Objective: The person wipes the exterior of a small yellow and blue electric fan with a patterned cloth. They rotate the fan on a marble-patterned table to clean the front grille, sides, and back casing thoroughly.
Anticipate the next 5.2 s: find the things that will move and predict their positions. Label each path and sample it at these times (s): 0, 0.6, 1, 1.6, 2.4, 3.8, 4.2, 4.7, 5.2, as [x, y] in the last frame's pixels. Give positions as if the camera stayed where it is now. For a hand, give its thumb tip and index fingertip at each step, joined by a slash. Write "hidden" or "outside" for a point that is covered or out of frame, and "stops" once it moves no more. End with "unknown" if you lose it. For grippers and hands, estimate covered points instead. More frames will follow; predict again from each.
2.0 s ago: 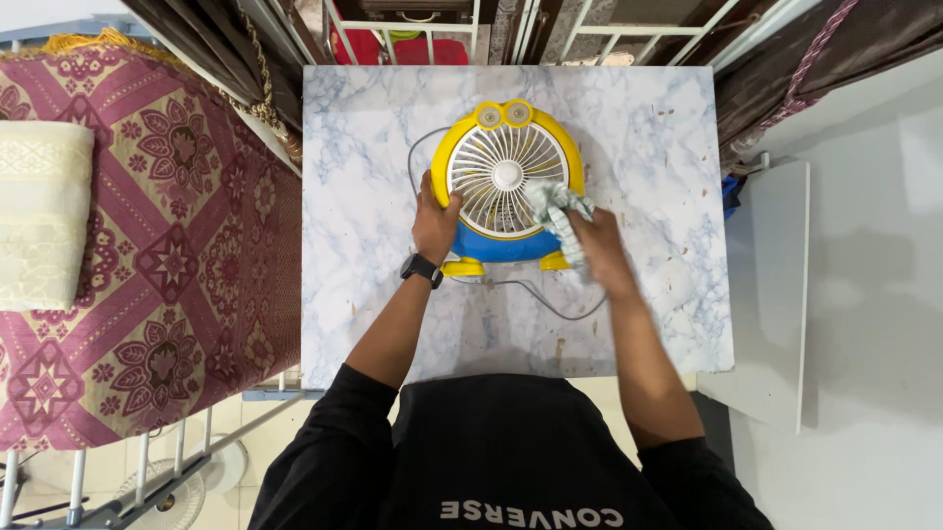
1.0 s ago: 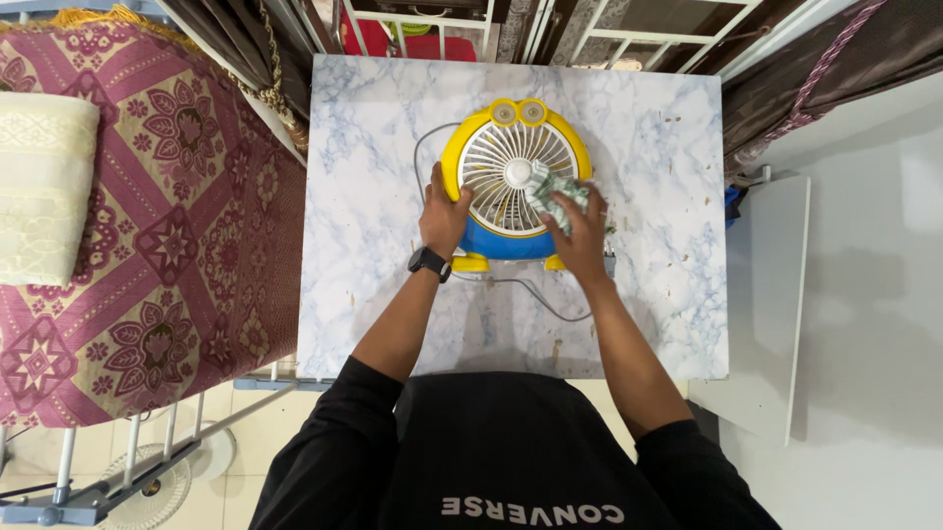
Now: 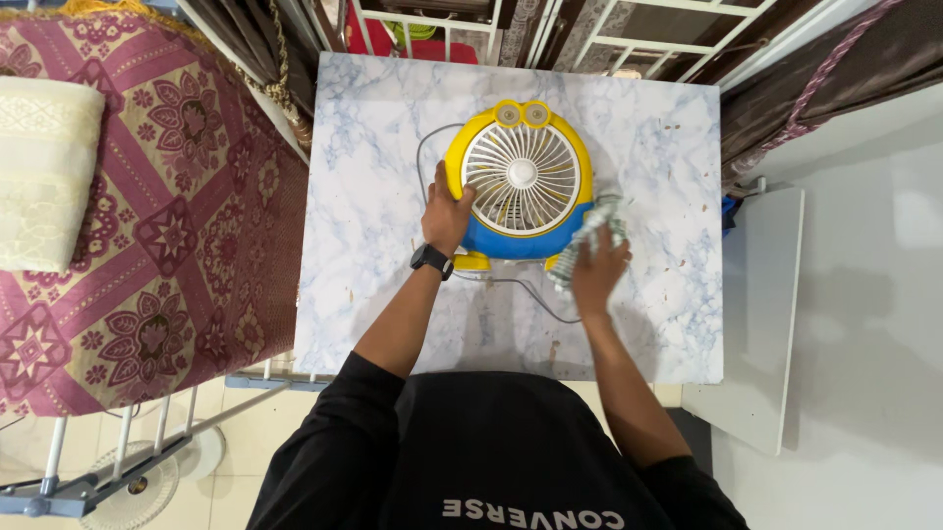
yellow and blue electric fan: [519, 181] [518, 182] [523, 181] [520, 181] [520, 181] [526, 185] [550, 182] [572, 192] [549, 188]
green and white checked cloth: [589, 236] [578, 224] [591, 213] [579, 215] [554, 227] [597, 227] [605, 226] [643, 221] [631, 202]
left hand: [471, 188]/[438, 161] [472, 188]/[440, 163] [475, 187]/[443, 160] [472, 186]/[441, 161] [469, 186]/[440, 163] [479, 193]/[458, 182] [496, 197]/[471, 163] [516, 207]/[494, 163] [490, 215]/[466, 176]
right hand: [581, 240]/[595, 215] [558, 232]/[587, 208] [576, 223]/[603, 202] [567, 230]/[586, 203] [549, 253]/[552, 220] [608, 206]/[608, 197] [629, 195]/[620, 189] [684, 197]/[648, 176] [645, 204]/[647, 182]

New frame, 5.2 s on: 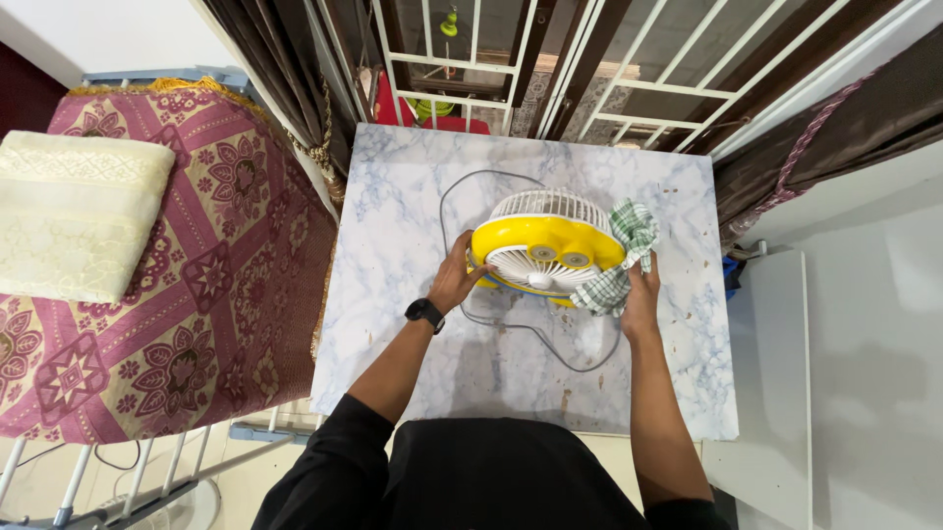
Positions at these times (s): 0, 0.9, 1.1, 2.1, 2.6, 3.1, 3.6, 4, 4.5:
green and white checked cloth: [622, 256] [580, 220] [564, 211] [572, 218] [617, 251] [606, 247] [572, 231] [612, 250] [603, 244]
left hand: [492, 266]/[471, 231] [533, 223]/[534, 215] [529, 221]/[526, 214] stops
right hand: [634, 258]/[636, 238] [565, 245]/[586, 217] [555, 234]/[578, 210] [562, 233]/[583, 211] [626, 259]/[626, 252] [603, 261]/[621, 245] [566, 260]/[590, 234] [625, 254]/[625, 250] [607, 244]/[625, 228]

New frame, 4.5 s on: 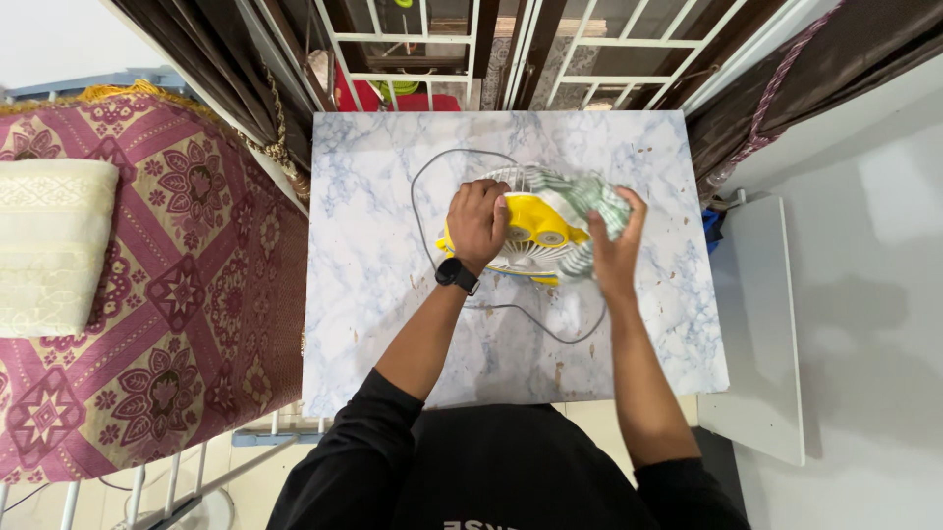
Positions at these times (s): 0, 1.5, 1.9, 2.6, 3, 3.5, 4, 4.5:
green and white checked cloth: [586, 213] [580, 210] [537, 197] [524, 196] [628, 235] [549, 200] [589, 220] [590, 212]
right hand: [590, 214]/[607, 196] [587, 199]/[595, 197] [550, 202]/[565, 194] [527, 220]/[540, 211] [629, 232]/[652, 212] [562, 202]/[563, 170] [591, 209]/[586, 191] [598, 196]/[599, 186]

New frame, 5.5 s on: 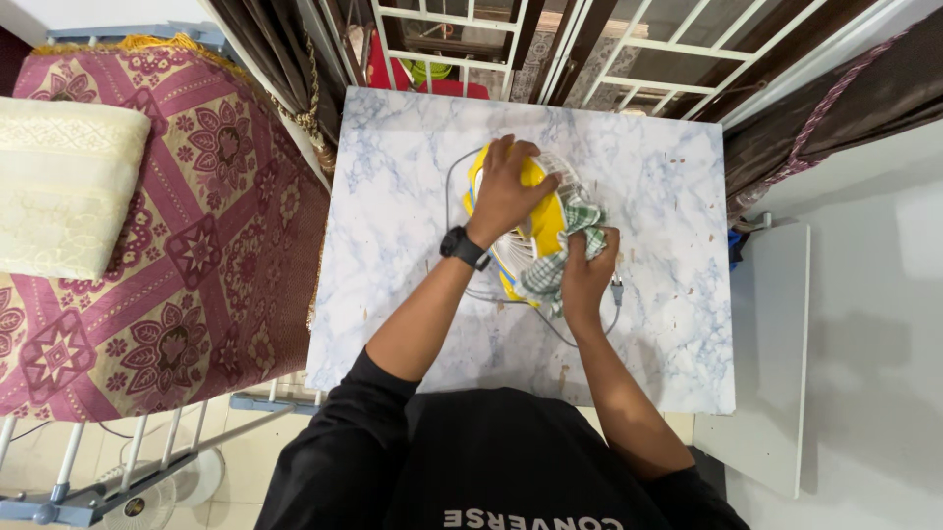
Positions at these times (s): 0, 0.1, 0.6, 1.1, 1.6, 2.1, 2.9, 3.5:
yellow and blue electric fan: [533, 221] [529, 220] [529, 215] [529, 217] [523, 211] [511, 211] [508, 208] [519, 215]
green and white checked cloth: [569, 247] [560, 252] [569, 219] [568, 212] [562, 190] [551, 188] stops
left hand: [555, 180]/[534, 151] [550, 188]/[535, 159] [546, 175]/[521, 143] [545, 173]/[522, 146] [510, 158]/[514, 144] [494, 160]/[502, 142] [492, 158]/[498, 141] [503, 164]/[502, 147]
right hand: [577, 236]/[584, 231] [567, 242]/[575, 237] [553, 229]/[569, 208] [560, 213]/[571, 205] [559, 184]/[570, 178] [551, 170]/[559, 161] [530, 192]/[541, 180] [550, 170]/[562, 159]

